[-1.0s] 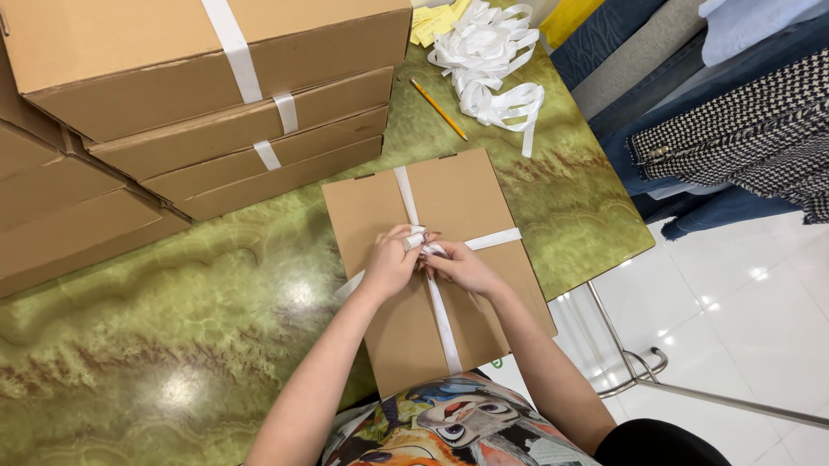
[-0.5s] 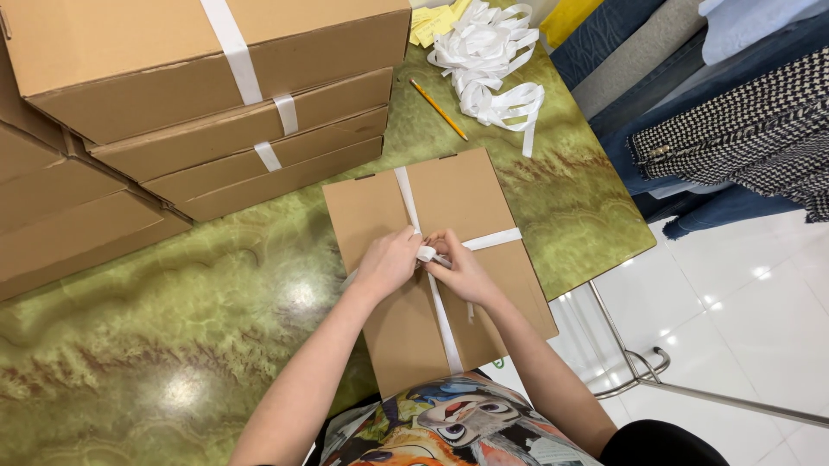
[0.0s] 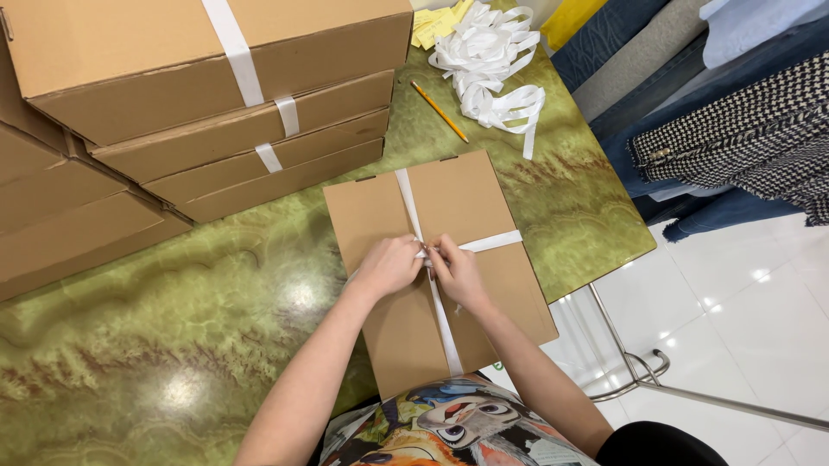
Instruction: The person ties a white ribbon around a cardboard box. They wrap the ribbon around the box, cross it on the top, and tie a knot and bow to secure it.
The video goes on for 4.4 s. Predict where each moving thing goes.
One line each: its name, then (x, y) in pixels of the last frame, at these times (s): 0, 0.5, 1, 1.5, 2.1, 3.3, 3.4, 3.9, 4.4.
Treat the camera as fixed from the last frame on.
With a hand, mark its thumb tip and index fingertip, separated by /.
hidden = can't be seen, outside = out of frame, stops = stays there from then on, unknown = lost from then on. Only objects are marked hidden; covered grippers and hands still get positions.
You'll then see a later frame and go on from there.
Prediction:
left hand: (417, 258)/(416, 259) (421, 266)/(411, 264) (420, 264)/(421, 262) (424, 276)/(426, 279) (418, 260)/(418, 267) (395, 248)/(400, 262) (389, 250)/(392, 263) (385, 253)/(388, 267) (340, 263)/(329, 245)
right hand: (432, 251)/(428, 254) (428, 244)/(425, 251) (430, 252)/(424, 258) (424, 246)/(418, 245) (430, 257)/(433, 248) (471, 269)/(469, 271) (479, 269)/(478, 273) (485, 268)/(485, 272) (507, 242)/(528, 223)

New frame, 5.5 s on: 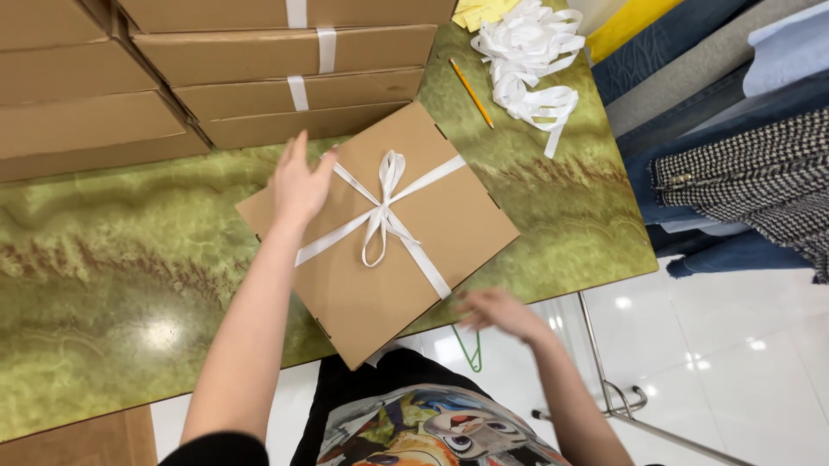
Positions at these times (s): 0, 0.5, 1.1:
left hand: (331, 153)/(303, 138) (311, 267)/(277, 271) (283, 221)/(259, 214)
right hand: (469, 292)/(464, 294) (477, 200)/(491, 195) (456, 235)/(474, 241)

